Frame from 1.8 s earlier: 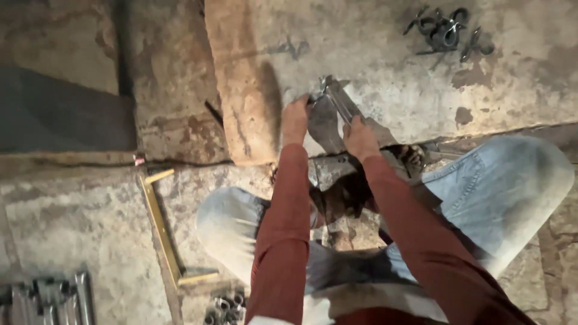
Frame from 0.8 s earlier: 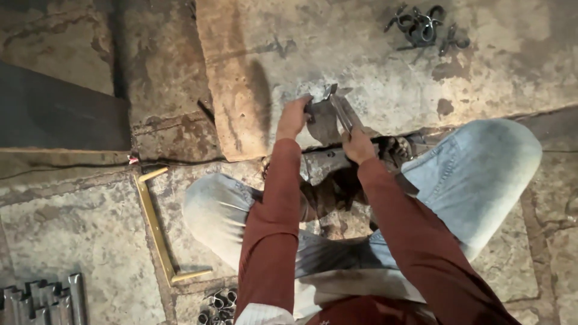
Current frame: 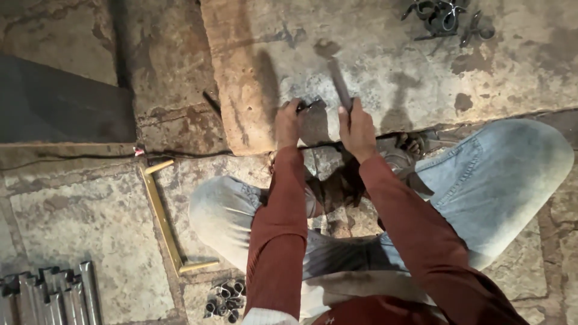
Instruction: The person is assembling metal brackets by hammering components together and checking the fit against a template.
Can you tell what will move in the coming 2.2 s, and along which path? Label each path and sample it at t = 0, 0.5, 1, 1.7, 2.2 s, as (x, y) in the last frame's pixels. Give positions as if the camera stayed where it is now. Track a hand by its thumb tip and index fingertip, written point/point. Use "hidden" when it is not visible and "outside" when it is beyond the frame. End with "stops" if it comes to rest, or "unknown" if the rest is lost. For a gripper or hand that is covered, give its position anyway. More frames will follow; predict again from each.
metal hammer: (338, 79) (337, 99) (335, 100) (328, 108) (329, 105)
right hand: (340, 112)/(349, 105) (336, 132)/(345, 128) (339, 121)/(350, 119) (338, 127)/(347, 125) (340, 127)/(350, 118)

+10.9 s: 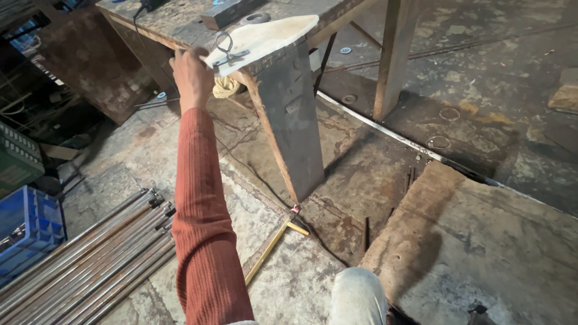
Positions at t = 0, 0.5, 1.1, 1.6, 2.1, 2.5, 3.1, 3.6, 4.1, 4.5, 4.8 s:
metal hammer: hidden hidden (450, 321) (475, 321) (472, 313) (460, 317) (492, 304) (496, 313) (471, 318) (464, 316) (483, 320)
metal ring bracket: (227, 51) (234, 49) (364, 105) (459, 280) (455, 285) (453, 286) (459, 281) (456, 284) stops
left hand: (204, 63)/(207, 53) (234, 37)/(218, 25) (369, 101)/(364, 88) (455, 279)/(458, 274) (447, 278)/(455, 279) (446, 278)/(459, 278) (448, 276)/(457, 276) stops

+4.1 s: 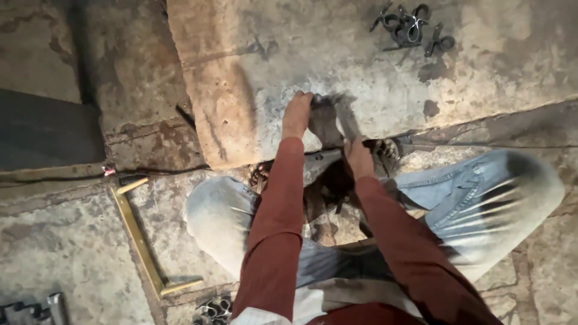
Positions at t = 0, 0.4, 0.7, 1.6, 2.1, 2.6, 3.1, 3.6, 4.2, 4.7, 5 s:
metal hammer: (341, 119) (337, 123) (349, 116) (351, 121) (352, 120) (336, 120) (335, 125) (349, 113) (340, 106) (346, 111) (346, 94)
metal ring bracket: (316, 100) (318, 100) (318, 103) (297, 109) (301, 111) (311, 106) (312, 106) (312, 105) (312, 102) (310, 100) (308, 100)
left hand: (305, 103)/(311, 97) (306, 104)/(311, 98) (306, 105)/(311, 100) (298, 112)/(297, 94) (306, 118)/(298, 105) (300, 106)/(303, 103) (300, 106)/(304, 103) (300, 106)/(304, 102) (299, 104)/(302, 101) stops
right hand: (346, 140)/(354, 142) (341, 146)/(348, 149) (345, 141)/(353, 139) (352, 143)/(355, 147) (350, 140)/(354, 145) (342, 140)/(351, 139) (339, 144)/(347, 148) (350, 138)/(355, 134) (340, 139)/(349, 132) (342, 137)/(352, 129) (345, 128)/(348, 130)

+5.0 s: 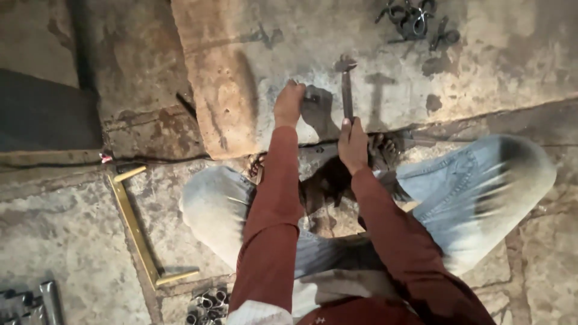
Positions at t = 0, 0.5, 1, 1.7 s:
metal hammer: (347, 91) (335, 116) (325, 114) (332, 110)
metal ring bracket: (309, 96) (307, 107) (305, 95) (291, 85)
left hand: (299, 96)/(302, 95) (296, 97)/(298, 96) (294, 96)/(296, 96) (294, 85)/(288, 77)
right hand: (345, 125)/(347, 127) (338, 137)/(343, 137) (330, 141)/(338, 133) (339, 129)/(344, 130)

